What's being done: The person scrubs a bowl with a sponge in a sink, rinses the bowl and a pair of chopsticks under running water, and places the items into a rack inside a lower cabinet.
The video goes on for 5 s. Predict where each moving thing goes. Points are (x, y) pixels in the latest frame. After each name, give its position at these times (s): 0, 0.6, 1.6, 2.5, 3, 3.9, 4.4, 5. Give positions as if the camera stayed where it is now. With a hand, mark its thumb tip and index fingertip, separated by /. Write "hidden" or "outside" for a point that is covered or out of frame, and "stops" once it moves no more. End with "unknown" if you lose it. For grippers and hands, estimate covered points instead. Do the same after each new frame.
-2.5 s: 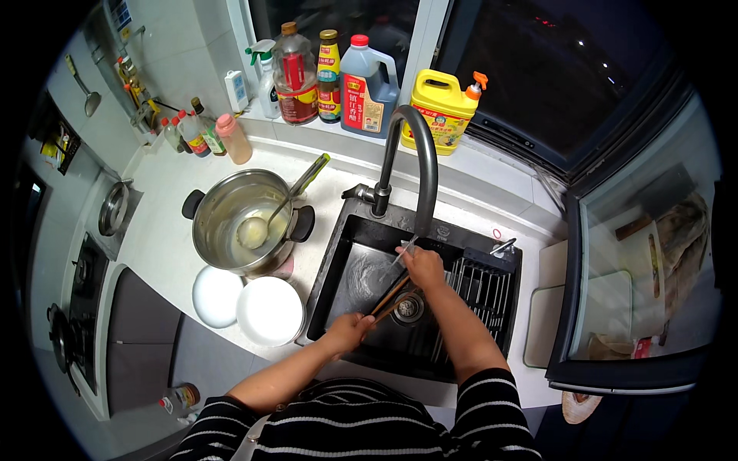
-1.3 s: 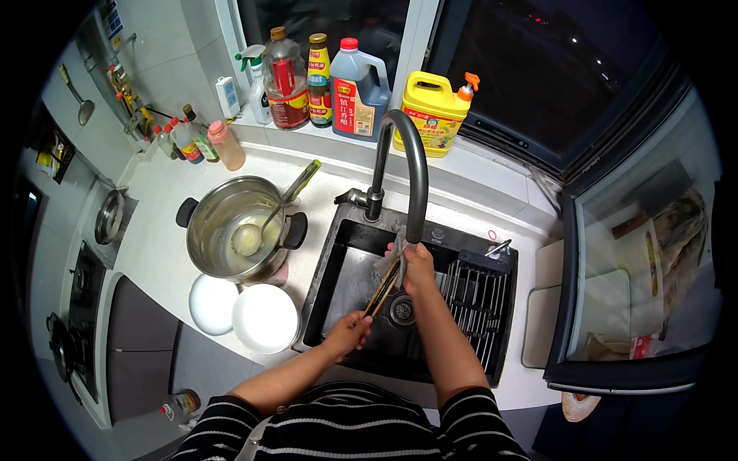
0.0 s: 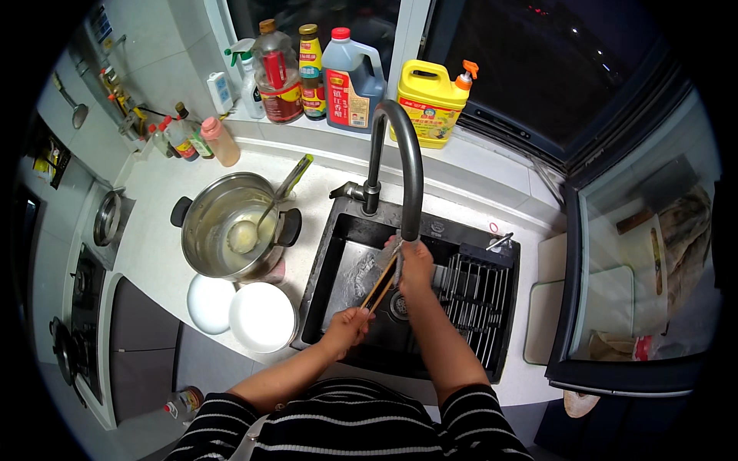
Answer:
bunch of chopsticks: (382, 284) (378, 279) (380, 261) (394, 263) (385, 251) (398, 259) (386, 249) (360, 240)
gray dishcloth: (392, 255) (389, 263) (378, 284) (395, 284) (390, 279) (422, 261) (408, 260) hidden
left hand: (366, 308)/(373, 318) (369, 300)/(367, 311) (368, 297)/(372, 316) (395, 239)/(399, 257) (386, 249)/(391, 248) (397, 275)/(398, 272) (381, 246)/(385, 238) (354, 225)/(360, 222)
right hand: (402, 240)/(395, 240) (399, 246)/(390, 250) (380, 264)/(372, 264) (385, 283)/(382, 273) (384, 283)/(380, 269) (413, 250)/(413, 257) (402, 255)/(404, 259) (394, 262)/(397, 264)

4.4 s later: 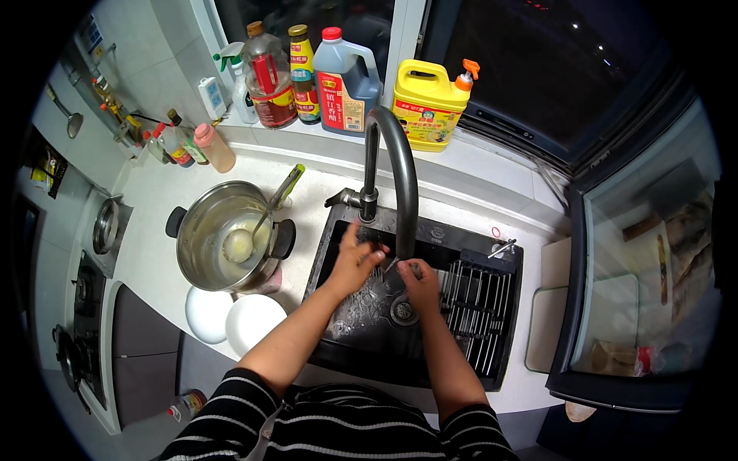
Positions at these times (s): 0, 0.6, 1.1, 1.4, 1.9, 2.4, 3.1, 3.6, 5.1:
bunch of chopsticks: (384, 258) (356, 250) (332, 302) (325, 309) (346, 315) (340, 328) (307, 321) (309, 352) (188, 338)
gray dishcloth: (406, 271) hidden hidden hidden hidden (464, 312) stops
left hand: (379, 255)/(382, 248) (350, 234)/(357, 231) (334, 292)/(338, 286) (324, 299)/(331, 293) (341, 300)/(347, 295) (343, 318)/(347, 311) (318, 328)/(324, 308) (269, 327)/(271, 302) (149, 300)/(172, 301)
right hand: (400, 264)/(403, 268) (393, 271)/(396, 272) (387, 286)/(393, 278) (419, 289)/(426, 277) (439, 298)/(441, 292) (373, 316)/(372, 309) (327, 330)/(328, 321) (327, 333)/(334, 329) (201, 337)/(200, 335)

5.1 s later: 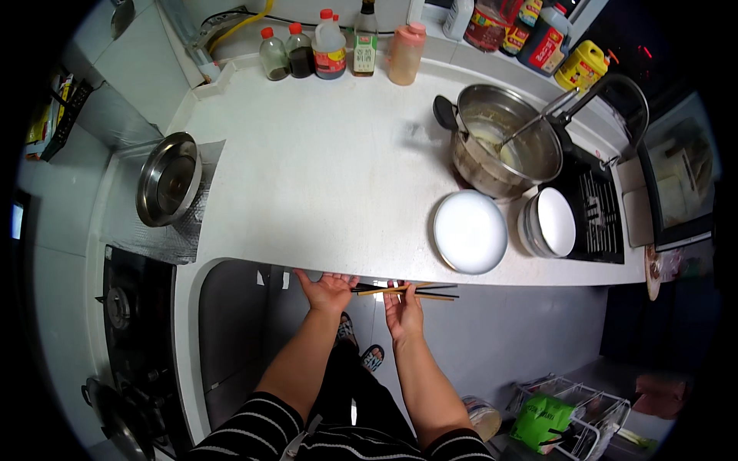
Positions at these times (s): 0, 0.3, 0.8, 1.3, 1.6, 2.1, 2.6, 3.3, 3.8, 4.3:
bunch of chopsticks: (406, 293) (403, 314) (441, 361) (404, 282) (394, 282) (403, 282) stops
dish rack drawer: (346, 284) (347, 289) (343, 319) stops
white bowl: (553, 221) (553, 221) (553, 221) (553, 221) (553, 221) (553, 221) (552, 221) (603, 221) (500, 289) (320, 321)
left hand: (293, 270)/(335, 259) (298, 298)/(334, 294) (316, 348)/(334, 358) (340, 355)/(348, 353) (347, 311)/(355, 310) (429, 301)/(439, 301) (535, 228)/(516, 219) (560, 239)/(553, 229) (457, 276)/(462, 257) (328, 330)/(323, 321)
right hand: (413, 286)/(405, 286) (411, 311)/(402, 308) (443, 356)/(438, 355) (399, 288)/(395, 281) (400, 283)/(400, 282) (515, 272)/(529, 256) (534, 250)/(535, 251) (622, 231)/(613, 223) (543, 270)/(523, 261) (331, 311)/(334, 310)

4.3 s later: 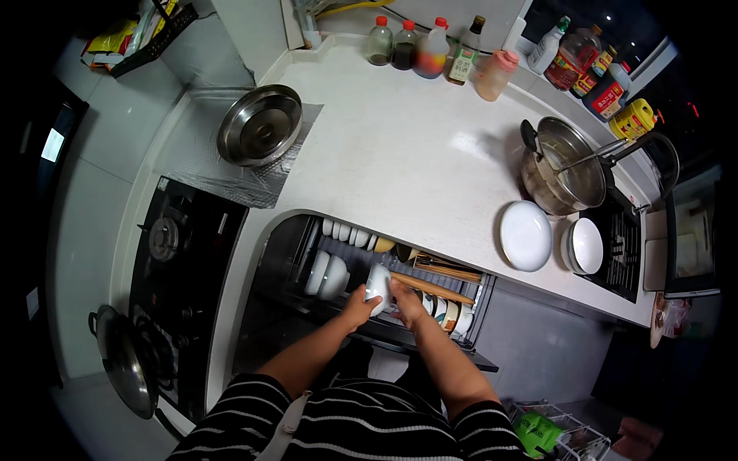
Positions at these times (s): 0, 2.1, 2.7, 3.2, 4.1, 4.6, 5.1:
white bowl: (378, 288) (348, 283) stops
white bowl: (586, 245) (603, 236) (620, 248) (579, 259) (374, 291) (366, 285) (364, 289)
left hand: (380, 299)/(375, 291) (595, 271)/(603, 245) (600, 279)/(608, 255) (567, 245)/(555, 219) (372, 301)/(371, 299) (360, 296)/(359, 292) (529, 285)/(535, 265)
right hand: (393, 280)/(390, 282) (603, 262)/(600, 257) (632, 270)/(625, 257) (608, 278)/(594, 264) (373, 293)/(384, 286) (367, 297)/(368, 292) (553, 272)/(562, 260)

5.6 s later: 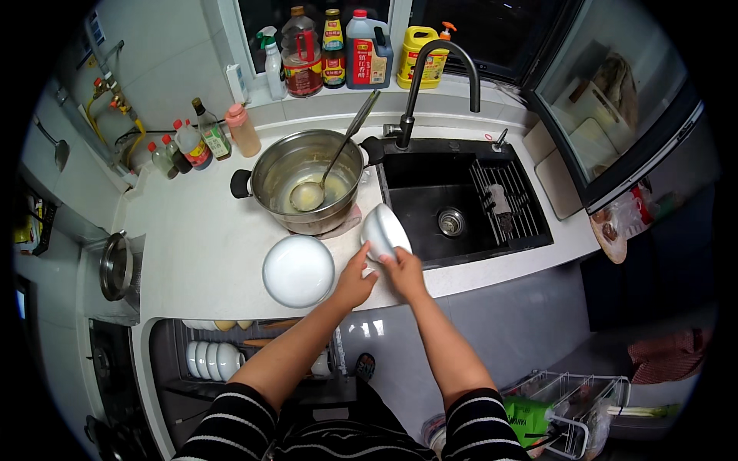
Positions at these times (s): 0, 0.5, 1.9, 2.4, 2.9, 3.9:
white bowl: (385, 234) (448, 214) (256, 361) (261, 358) (239, 360) (242, 364)
white plate: (299, 271) (299, 271) (299, 271) (299, 271) (299, 271) (413, 239)
left hand: (376, 274)/(366, 242) (407, 271)/(397, 238) (260, 370)/(258, 370) (262, 367)/(263, 365) (244, 359)/(235, 350) (370, 254)/(361, 240)
right hand: (386, 257)/(388, 259) (466, 224)/(457, 216) (256, 366)/(261, 347) (254, 366)/(263, 350) (264, 339)/(266, 331) (427, 266)/(427, 256)

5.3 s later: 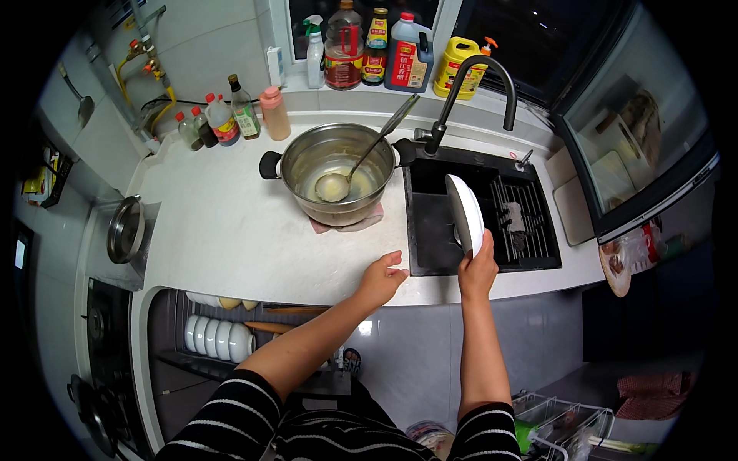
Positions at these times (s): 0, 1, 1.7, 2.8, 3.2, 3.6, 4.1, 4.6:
white plate: (465, 216) (345, 345) (203, 326) (216, 310) (225, 310) (227, 306) (233, 304) (237, 305)
left hand: (406, 271)/(398, 253) (291, 340)/(285, 321) (204, 343)/(199, 341) (213, 322)/(209, 320) (215, 320)/(210, 318) (225, 314)/(223, 312) (234, 301)/(238, 298) (236, 306)/(242, 308)
right hand: (471, 252)/(486, 229) (367, 368)/(364, 368) (243, 315)/(244, 327) (243, 310)/(245, 299) (236, 309)/(238, 299) (235, 298)/(232, 296) (231, 298)/(229, 295) (232, 309)/(237, 301)

